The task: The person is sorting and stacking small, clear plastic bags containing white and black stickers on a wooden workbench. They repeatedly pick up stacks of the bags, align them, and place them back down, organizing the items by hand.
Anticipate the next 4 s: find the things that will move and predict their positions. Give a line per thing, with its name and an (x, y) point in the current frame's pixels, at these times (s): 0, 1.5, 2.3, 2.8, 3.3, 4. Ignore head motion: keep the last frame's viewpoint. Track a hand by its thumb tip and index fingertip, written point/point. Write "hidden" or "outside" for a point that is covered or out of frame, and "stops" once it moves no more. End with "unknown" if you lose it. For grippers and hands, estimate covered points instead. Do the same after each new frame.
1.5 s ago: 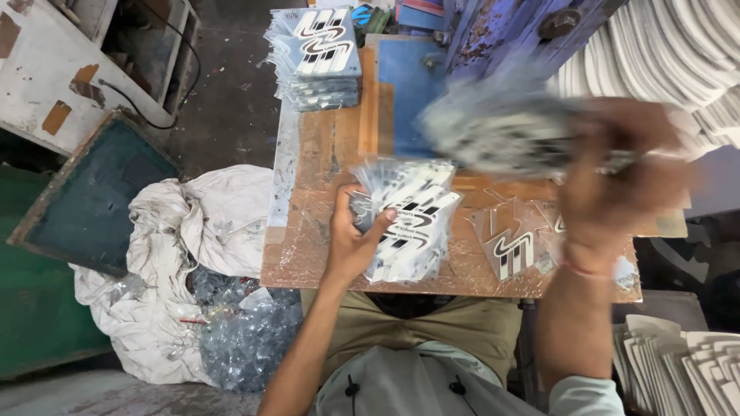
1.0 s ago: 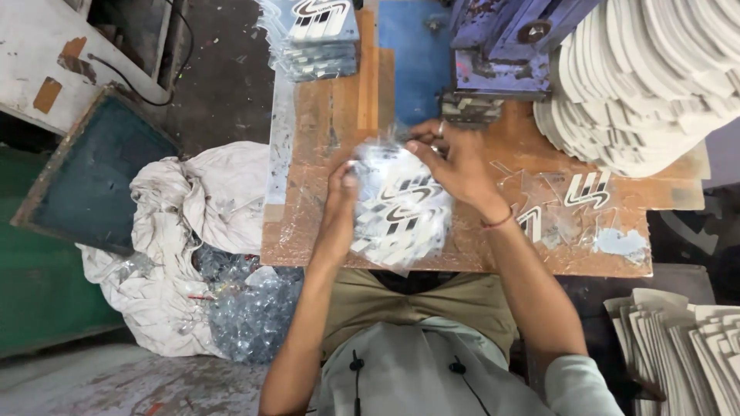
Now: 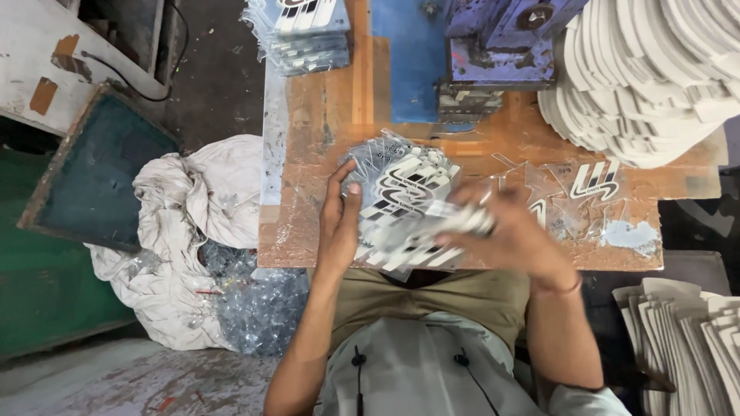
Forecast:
bundle of clear printed stickers: (422, 217) (392, 174) (388, 176) (373, 186) (371, 193) (359, 176)
left hand: (359, 186)/(353, 161) (371, 189)/(344, 169) (382, 178)/(365, 159) (354, 177)/(353, 164) (325, 187)/(355, 169) (341, 184)/(345, 168)
right hand: (438, 239)/(441, 206) (430, 209)/(433, 147) (406, 175)/(409, 160) (430, 172)/(431, 159) (465, 160)/(472, 157) (415, 180)/(424, 175)

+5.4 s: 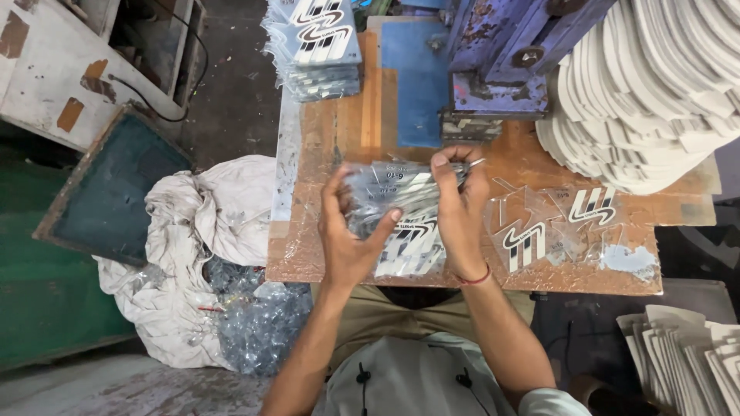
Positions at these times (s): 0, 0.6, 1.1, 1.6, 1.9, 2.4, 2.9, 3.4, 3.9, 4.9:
bundle of clear printed stickers: (395, 194) (398, 192) (311, 2) (321, 45) stops
bundle of clear printed stickers: hidden hidden hidden hidden (405, 221) (401, 224) (398, 218) (394, 199) (393, 198) (428, 203)
left hand: (400, 210)/(355, 173) (392, 205)/(372, 183) (313, 208)/(292, 187) (357, 250)/(312, 205) (404, 288)/(384, 229) (401, 289)/(386, 235) (408, 286)/(379, 234) (378, 215)/(339, 178) (385, 206)/(348, 167) (418, 237)/(397, 195)
right hand: (436, 159)/(437, 162) (422, 220)/(429, 199) (339, 13)/(342, 3) (408, 189)/(416, 178) (419, 247)/(448, 227) (408, 245)/(442, 208) (404, 239)/(412, 213) (420, 221)/(424, 199) (410, 213)/(429, 180) (433, 220)/(443, 210)

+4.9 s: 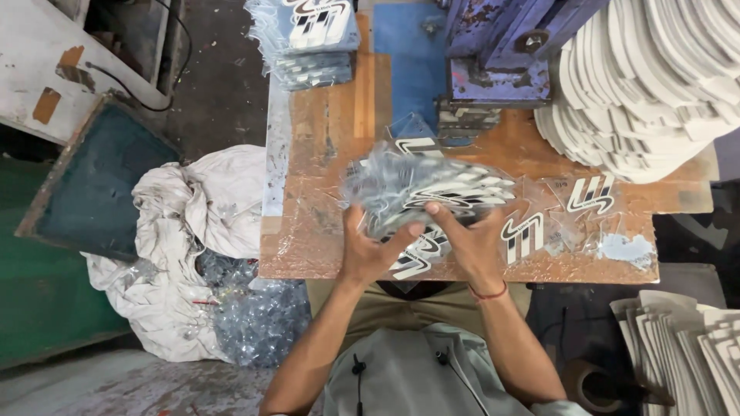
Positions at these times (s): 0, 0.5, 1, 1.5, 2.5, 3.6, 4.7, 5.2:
bundle of clear printed stickers: (425, 191) (401, 204) (401, 201) (391, 194) outside hidden hidden hidden
bundle of clear printed stickers: hidden hidden hidden hidden hidden (396, 185) (394, 206) (390, 208)
left hand: (415, 227)/(393, 182) (396, 214)/(375, 179) (399, 222)/(375, 180) (398, 208)/(377, 176) (284, 149)/(233, 117) (421, 261)/(399, 216) (399, 275)/(343, 211) (410, 279)/(362, 212)
right hand: (431, 208)/(441, 198) (408, 220)/(440, 170) (402, 216)/(444, 148) (392, 210)/(415, 168) outside (417, 171)/(433, 153) (407, 214)/(432, 184) (384, 230)/(417, 196)

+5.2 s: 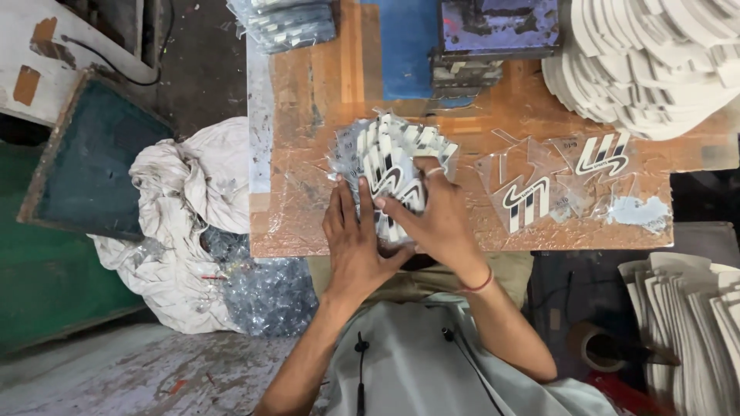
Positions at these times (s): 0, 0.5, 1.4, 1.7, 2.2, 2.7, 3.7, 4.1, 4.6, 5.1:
bundle of clear printed stickers: (391, 176) (384, 170) (390, 156) (390, 159) outside outside stops
bundle of clear printed stickers: hidden hidden hidden hidden hidden hidden (402, 166) (411, 172) (402, 179) (392, 179)
left hand: (414, 249)/(360, 181) (373, 196)/(276, 148) (382, 174)/(352, 143) (376, 170)/(366, 154) (291, 164)/(258, 133) (323, 178)/(293, 151) (403, 233)/(375, 183) (344, 194)/(324, 163) (353, 177)/(365, 174) (347, 179)/(358, 166)
right hand: (384, 199)/(418, 162) (401, 189)/(406, 171) (402, 172)/(421, 129) (403, 169)/(420, 128) outside (349, 36)/(368, 12) (402, 176)/(408, 150) (426, 191)/(434, 172) (434, 177)/(457, 141) (405, 190)/(441, 165)

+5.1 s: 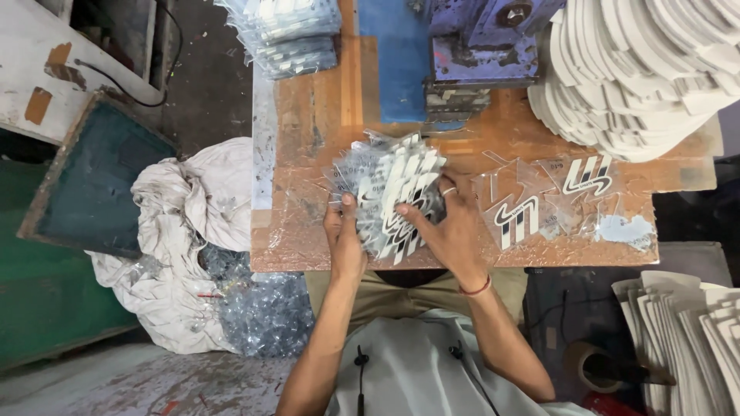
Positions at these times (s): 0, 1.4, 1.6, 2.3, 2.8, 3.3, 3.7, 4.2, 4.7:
bundle of clear printed stickers: (391, 196) (392, 181) (396, 182) (302, 18) outside hidden hidden hidden outside
left hand: (348, 196)/(358, 184) (392, 196)/(359, 163) (395, 191)/(374, 172) (303, 58)/(276, 34) outside (379, 230)/(348, 188) (378, 223)/(357, 179) (374, 217)/(362, 180) (378, 198)/(351, 168)
right hand: (402, 206)/(437, 182) (399, 196)/(419, 153) (405, 193)/(423, 159) (363, 89)/(385, 40) (424, 190)/(446, 159) (401, 210)/(446, 167) (404, 201)/(442, 158) (390, 195)/(400, 164) (406, 206)/(416, 175)

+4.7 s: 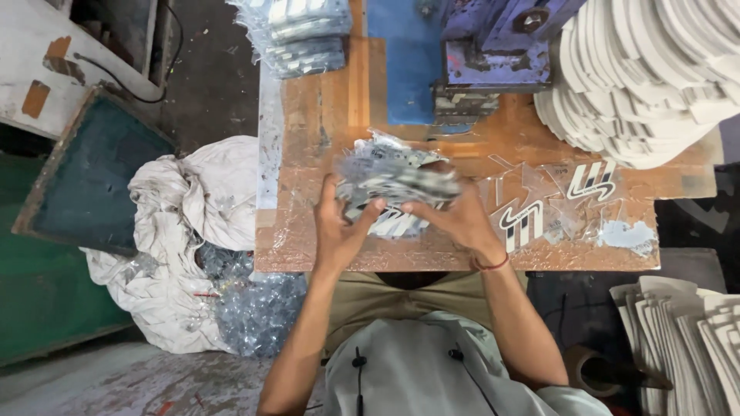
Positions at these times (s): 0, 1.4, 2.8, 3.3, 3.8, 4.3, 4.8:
bundle of clear printed stickers: (399, 185) (388, 179) (397, 208) (476, 198) (400, 199) (398, 205) (393, 208)
single clear printed sticker: hidden hidden hidden (317, 218) (400, 185) hidden hidden
left hand: (378, 202)/(351, 171) (380, 198)/(354, 176) (329, 166)/(310, 139) (256, 167)/(262, 155) (365, 157)/(360, 146) (349, 156)/(354, 153) (326, 161)/(307, 143)
right hand: (405, 209)/(414, 179) (401, 192)/(412, 165) (425, 201)/(424, 183) (489, 196)/(493, 177) (420, 188)/(417, 181) (416, 204)/(419, 183) (409, 201)/(407, 188)

